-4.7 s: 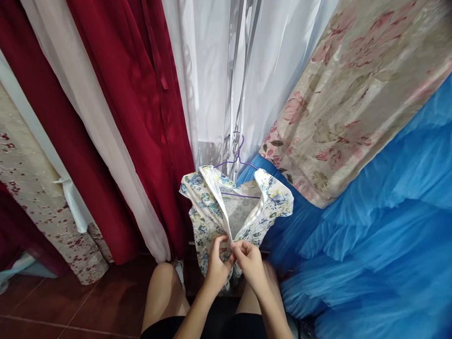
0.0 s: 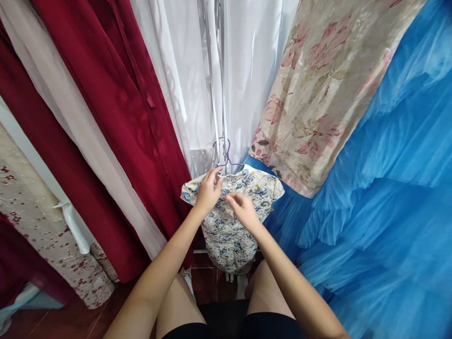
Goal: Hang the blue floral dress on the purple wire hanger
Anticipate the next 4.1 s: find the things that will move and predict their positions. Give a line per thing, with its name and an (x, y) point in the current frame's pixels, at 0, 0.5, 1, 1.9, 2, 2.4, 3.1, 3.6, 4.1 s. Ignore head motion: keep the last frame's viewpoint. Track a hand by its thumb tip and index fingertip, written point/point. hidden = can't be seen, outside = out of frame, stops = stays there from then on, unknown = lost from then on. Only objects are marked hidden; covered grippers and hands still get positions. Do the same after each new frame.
blue floral dress: (230, 222) (227, 222) (233, 236) (246, 275) (260, 277) (269, 251) (227, 232) (228, 221) (228, 219)
left hand: (221, 182)/(224, 174) (203, 166)/(206, 167) unknown
right hand: (225, 201)/(222, 206) (225, 190)/(226, 201) (240, 223)/(243, 237) (252, 289)/(251, 281) (266, 288)/(263, 277) (275, 208)/(280, 211) (249, 177)/(246, 174) (255, 180)/(254, 184) (268, 175)/(268, 181)

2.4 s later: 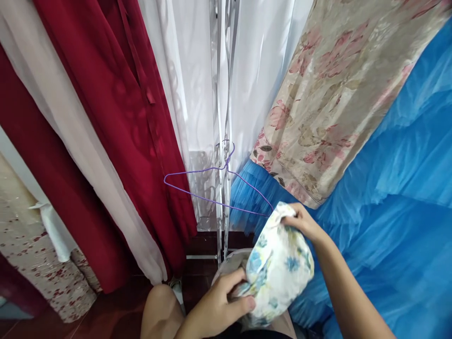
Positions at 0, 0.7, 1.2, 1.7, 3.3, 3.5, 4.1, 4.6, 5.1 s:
blue floral dress: (274, 268) (227, 243) (229, 231) (230, 230) hidden (206, 239) (207, 244) (218, 240) (222, 245)
purple wire hanger: (221, 184) (221, 184) (228, 173) (236, 166) hidden (218, 174) stops
left hand: (253, 304)/(256, 282) (171, 216)/(173, 222) (200, 173)/(199, 174) (196, 175)/(198, 176) unknown
right hand: (281, 219)/(285, 223) (254, 184)/(250, 181) (258, 188)/(257, 192) (274, 184)/(273, 190) unknown

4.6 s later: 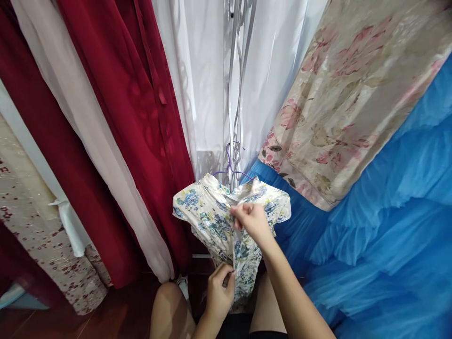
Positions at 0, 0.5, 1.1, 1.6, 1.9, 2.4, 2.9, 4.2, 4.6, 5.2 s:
blue floral dress: (230, 240) (235, 245) (224, 221) (255, 248) (260, 271) (246, 230) (226, 221) (195, 283) (237, 247) (230, 243)
purple wire hanger: (230, 172) (230, 172) (230, 172) (230, 172) (230, 172) (230, 172) (230, 172) (200, 206) (260, 167) (248, 174)
left hand: (235, 272)/(238, 280) (226, 234)/(228, 221) (165, 195)/(166, 198) (251, 236)/(250, 244) (252, 260)/(256, 251) (225, 224)/(219, 228) (179, 192)/(179, 185) (219, 201)/(210, 178) (187, 200)/(198, 200) (213, 259)/(209, 254)
right hand: (228, 210)/(234, 225) (233, 192)/(232, 198) (232, 224)/(237, 234) (240, 263)/(237, 246) (257, 261)/(252, 253) (256, 175)/(256, 176) (253, 181)/(251, 181) (259, 205)/(261, 217) (293, 189)/(290, 192) (254, 240)/(253, 244)

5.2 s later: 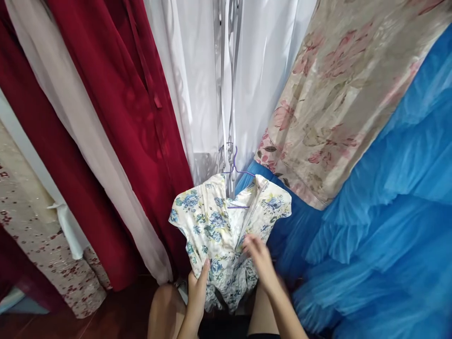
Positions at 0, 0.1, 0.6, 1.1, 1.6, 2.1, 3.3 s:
blue floral dress: (226, 243) (223, 238) (223, 242) (234, 235) (229, 231) (238, 230) (263, 246)
right hand: (248, 239)/(247, 243) (224, 253)/(226, 261) (231, 252)/(235, 267) (241, 244)/(243, 251) (241, 185)/(246, 190) (242, 187)/(246, 196) (272, 275)/(274, 282)

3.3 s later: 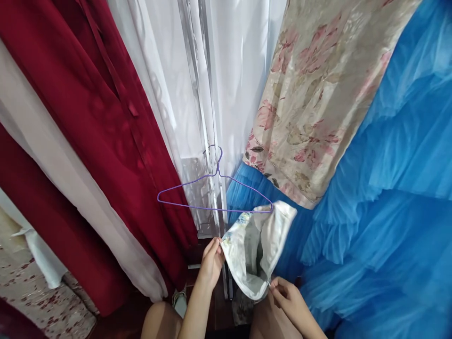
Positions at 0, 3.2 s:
blue floral dress: (256, 254) (222, 242)
purple wire hanger: (216, 188) (223, 168)
right hand: (268, 285)/(270, 293) (292, 186)/(275, 183)

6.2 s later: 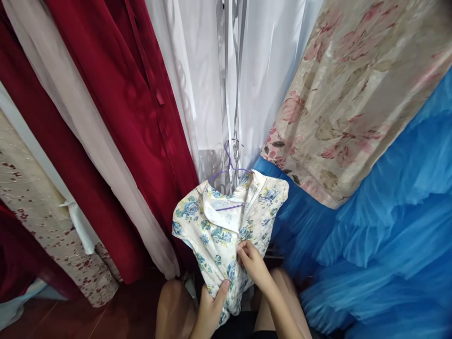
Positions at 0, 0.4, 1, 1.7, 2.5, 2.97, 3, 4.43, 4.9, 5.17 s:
blue floral dress: (226, 243) (229, 244) (237, 233) (229, 237) (229, 227) (247, 280) (247, 280) (226, 217) (245, 222) (230, 253)
purple wire hanger: (230, 177) (230, 177) (230, 177) (230, 177) (230, 177) (230, 177) (230, 177) (230, 177) (221, 160) (191, 192)
left hand: (230, 282)/(228, 269) (220, 271)/(213, 263) (248, 271)/(250, 273) (222, 219)/(223, 208) (187, 217)/(189, 222) (255, 252)/(259, 255) (255, 253)/(259, 254) (179, 173)/(182, 170) (202, 172)/(200, 171) (196, 173)/(197, 183)
right hand: (237, 246)/(239, 251) (241, 253)/(248, 265) (246, 241)/(253, 255) (234, 195)/(236, 203) (235, 234)/(238, 243) (247, 281)/(242, 272) (248, 280)/(244, 273) (256, 184)/(258, 185) (250, 168)/(251, 174) unknown

